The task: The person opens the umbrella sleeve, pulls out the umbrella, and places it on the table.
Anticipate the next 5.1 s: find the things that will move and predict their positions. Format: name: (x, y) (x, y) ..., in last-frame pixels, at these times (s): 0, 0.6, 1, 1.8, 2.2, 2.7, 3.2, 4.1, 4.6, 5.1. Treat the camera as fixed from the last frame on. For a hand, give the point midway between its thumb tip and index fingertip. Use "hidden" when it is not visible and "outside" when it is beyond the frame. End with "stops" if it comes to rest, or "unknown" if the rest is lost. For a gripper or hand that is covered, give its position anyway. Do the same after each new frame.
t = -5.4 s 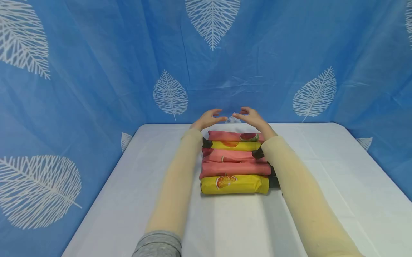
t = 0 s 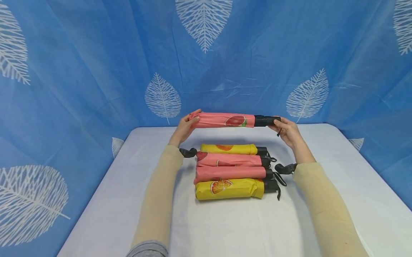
pink watermelon umbrella sleeve: (222, 120) (216, 121) (214, 123) (209, 136) (208, 139) (203, 135) stops
black folded umbrella with yellow tip: (263, 121) (261, 122) (266, 124) (268, 134) (269, 138) stops
yellow fruit-print umbrella sleeve: (229, 149) (229, 149) (229, 149) (229, 149) (229, 149) (229, 149) (229, 149) (229, 150) (226, 147) (223, 136)
black folded umbrella with yellow tip: (262, 151) (262, 151) (262, 151) (262, 151) (262, 151) (262, 151) (262, 151) (262, 151) (259, 148) (259, 135)
left hand: (201, 114) (194, 117) (191, 119) (187, 129) (187, 130) (180, 122) (206, 144) (212, 150) (209, 145) (204, 137)
right hand: (275, 119) (284, 120) (294, 122) unknown

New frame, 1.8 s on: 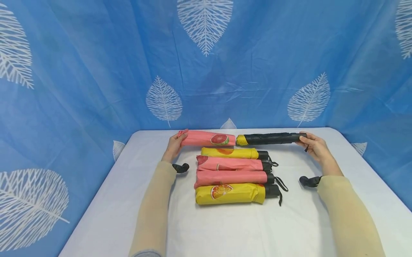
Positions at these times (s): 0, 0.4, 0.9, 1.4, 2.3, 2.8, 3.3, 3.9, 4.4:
yellow fruit-print umbrella sleeve: (230, 153) (230, 153) (230, 153) (230, 153) (230, 153) (227, 150) (224, 139) (227, 140) (230, 138)
black folded umbrella with yellow tip: (263, 155) (263, 155) (263, 155) (263, 155) (263, 154) (260, 152) (260, 138) (264, 139) (269, 135)
left hand: (188, 132) (188, 132) (181, 124) (206, 147) (213, 153) (210, 148) (205, 140) (207, 138) (212, 134)

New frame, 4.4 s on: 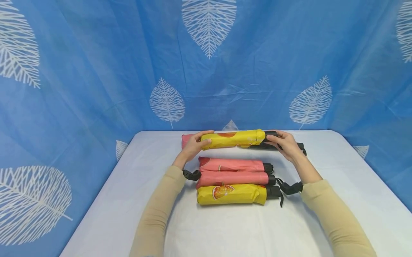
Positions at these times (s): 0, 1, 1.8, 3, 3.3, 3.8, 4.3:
yellow fruit-print umbrella sleeve: (232, 139) (234, 137) (224, 140) (218, 143) (215, 143) (211, 148) (210, 149)
black folded umbrella with yellow tip: (270, 136) (275, 132) (271, 135) (272, 138) (274, 139) (279, 144) (278, 148)
left hand: (214, 135) (210, 136) (202, 139) (195, 141) (193, 141) (189, 143) (191, 144)
right hand: (269, 133) (278, 130) (286, 131) (300, 133) (304, 135) (311, 140) (309, 145)

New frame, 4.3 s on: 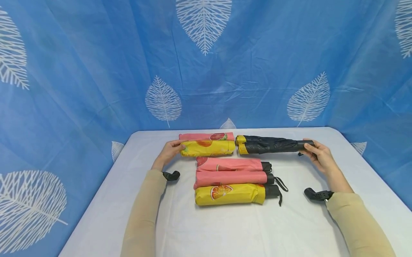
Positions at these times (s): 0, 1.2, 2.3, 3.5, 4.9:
pink watermelon umbrella sleeve: (229, 164) (229, 164) (229, 165) (227, 158) (224, 143)
black folded umbrella with pink tip: (267, 166) (267, 166) (266, 166) (266, 161) (268, 138)
left hand: (187, 143) (200, 155) (211, 165) (206, 156) (199, 143)
right hand: (307, 142) (298, 146) (298, 147) (289, 139) (264, 139)

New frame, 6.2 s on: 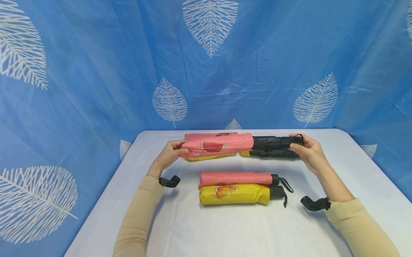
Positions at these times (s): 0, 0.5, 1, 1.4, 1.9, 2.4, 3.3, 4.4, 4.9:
pink watermelon umbrella sleeve: (218, 144) (215, 147) (213, 150) (210, 153) (208, 157) (209, 158) stops
black folded umbrella with pink tip: (274, 143) (276, 144) (282, 148) (283, 149) (284, 153) (282, 156) (281, 167) stops
left hand: (192, 147) (191, 149) (189, 152) (188, 154) (186, 157) (188, 157) (187, 151) (212, 174) (216, 178)
right hand: (293, 141) (302, 143) (311, 146) (314, 148) (315, 152) (312, 155) (308, 158) stops

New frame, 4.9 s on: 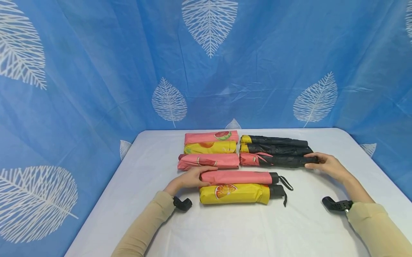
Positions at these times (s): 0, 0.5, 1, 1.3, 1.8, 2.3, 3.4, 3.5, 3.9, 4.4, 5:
pink watermelon umbrella sleeve: (236, 177) (236, 176) (233, 172) (231, 163) (233, 156) (234, 157) (226, 157) (226, 157) (222, 159) (217, 163) (210, 166)
black folded umbrella with yellow tip: (274, 178) (274, 176) (272, 172) (273, 162) (278, 153) (279, 153) (281, 154) (282, 154) (284, 156) (287, 161) (291, 164)
left hand: (216, 178) (216, 174) (213, 169) (210, 163) (211, 156) (212, 155) (203, 154) (202, 154) (199, 157) (195, 160) (189, 164)
right hand: (307, 160) (314, 156) (313, 148) (296, 150) (279, 153) (276, 155) (299, 151) (301, 152) (310, 154) (323, 158) (332, 163)

